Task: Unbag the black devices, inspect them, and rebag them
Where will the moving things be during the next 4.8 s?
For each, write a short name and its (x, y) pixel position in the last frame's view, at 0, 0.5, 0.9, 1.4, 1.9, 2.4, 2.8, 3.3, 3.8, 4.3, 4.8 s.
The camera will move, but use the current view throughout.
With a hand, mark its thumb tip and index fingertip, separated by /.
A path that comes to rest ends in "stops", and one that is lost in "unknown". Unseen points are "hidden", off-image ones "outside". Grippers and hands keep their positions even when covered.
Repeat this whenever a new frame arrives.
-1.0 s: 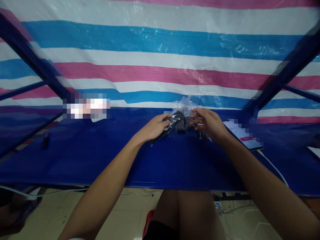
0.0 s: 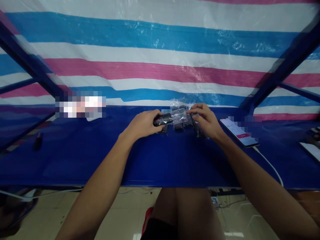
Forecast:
black remote-like device: (160, 121) (159, 120) (161, 121) (164, 125) (171, 122) (196, 109) (189, 136) (172, 121) (174, 125) (171, 126) (169, 126)
clear plastic bag: (171, 118) (171, 117) (172, 119) (172, 124) (172, 122) (166, 124) (135, 126) stops
left hand: (162, 126)/(163, 117) (162, 125)/(164, 115) (164, 126)/(165, 117) (167, 130)/(170, 119) (165, 130)/(170, 119) (157, 126)/(161, 123) (177, 131)/(180, 111) (162, 124)/(160, 113) (173, 130)/(176, 121) (171, 131)/(176, 120) (169, 131)/(174, 120)
right hand: (194, 116)/(186, 115) (189, 115)/(185, 110) (184, 115)/(186, 117) (185, 115)/(176, 123) (196, 104)/(182, 122) (206, 103)/(213, 102) (181, 124)/(186, 120) (183, 121)/(183, 123) (181, 121)/(184, 119) (176, 125)/(181, 125) (177, 129)/(177, 114)

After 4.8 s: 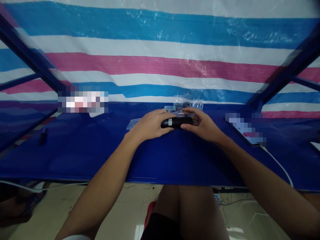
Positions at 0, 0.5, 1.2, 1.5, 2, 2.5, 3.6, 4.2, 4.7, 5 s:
black remote-like device: (173, 123) (164, 115) (164, 115) (163, 115) (167, 119) (173, 123) (198, 109) (195, 110) (172, 119) (173, 120)
clear plastic bag: (134, 124) (134, 124) (134, 124) (134, 124) (134, 124) (134, 124) (163, 118) (169, 120) (169, 120) (171, 121)
black battery cover: hidden (191, 111) (188, 117) (189, 116) (180, 118) hidden hidden hidden hidden hidden
left hand: (172, 127)/(177, 116) (162, 121)/(167, 111) (162, 120)/(167, 111) (162, 120)/(167, 111) (166, 125)/(173, 116) (175, 128)/(180, 119) (171, 125)/(170, 111) (175, 127)/(175, 114) (176, 124)/(178, 113) (179, 123)/(182, 114)
right hand: (180, 126)/(181, 111) (194, 105)/(191, 110) (190, 110)/(189, 116) (192, 109)/(189, 115) (183, 123)/(180, 116) (181, 125)/(176, 116) (194, 110)/(214, 91) (200, 103)/(213, 100) (183, 117)/(182, 112) (179, 122)/(180, 120)

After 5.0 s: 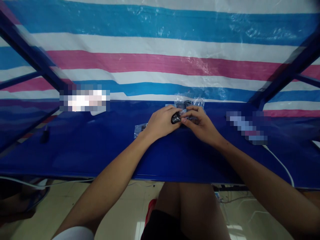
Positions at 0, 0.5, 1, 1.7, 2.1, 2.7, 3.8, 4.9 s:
black remote-like device: (174, 119) (161, 136) (181, 145) (183, 142) (183, 137) (169, 125) (163, 109) (163, 109)
clear plastic bag: (173, 119) (165, 134) (181, 140) (183, 139) (183, 135) (169, 124) (164, 107) (164, 107)
left hand: (180, 122)/(183, 112) (186, 114)/(182, 120) (183, 108)/(179, 115) (176, 117)/(179, 120) (179, 116)/(183, 122) (171, 114)/(170, 109) unknown
right hand: (181, 120)/(181, 118) (186, 114)/(187, 105) (184, 116)/(180, 119) (186, 116)/(184, 120) (182, 121)/(185, 118) (186, 114)/(187, 110) (188, 117)/(186, 114) (187, 115)/(189, 114)

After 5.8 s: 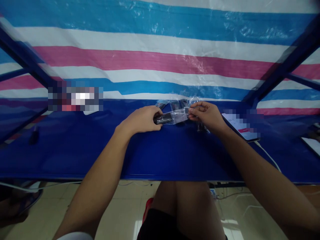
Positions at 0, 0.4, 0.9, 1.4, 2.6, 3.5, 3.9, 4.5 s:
black remote-like device: (162, 119) (158, 115) (157, 114) (163, 118) (181, 111) (194, 131) (195, 147) (189, 132)
clear plastic bag: (172, 117) (172, 114) (170, 111) (172, 116) (169, 116) (164, 120) (167, 123) (167, 123)
left hand: (160, 126)/(163, 117) (159, 123)/(162, 113) (159, 121)/(161, 111) (164, 125)/(167, 116) (158, 125)/(160, 118) (175, 125)/(182, 115) (179, 132)/(185, 119) (179, 138)/(180, 135)
right hand: (186, 110)/(191, 108) (195, 100)/(191, 105) (191, 102)/(186, 108) (187, 104)/(177, 117) (196, 101)/(197, 102) (180, 120)/(183, 119) (181, 114)/(186, 113) (185, 110)/(186, 114)

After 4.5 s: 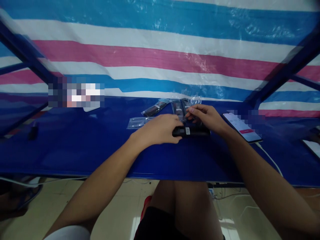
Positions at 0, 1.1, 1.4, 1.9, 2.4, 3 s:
black remote-like device: (189, 131) (169, 113) (168, 113) (167, 111) stops
left hand: (179, 137)/(180, 134) (171, 119)/(174, 109) (169, 119)/(172, 109) (165, 117)/(169, 105) stops
right hand: (186, 109)/(187, 113) (181, 118)/(181, 105) (183, 118)/(182, 106) (193, 101)/(194, 111) stops

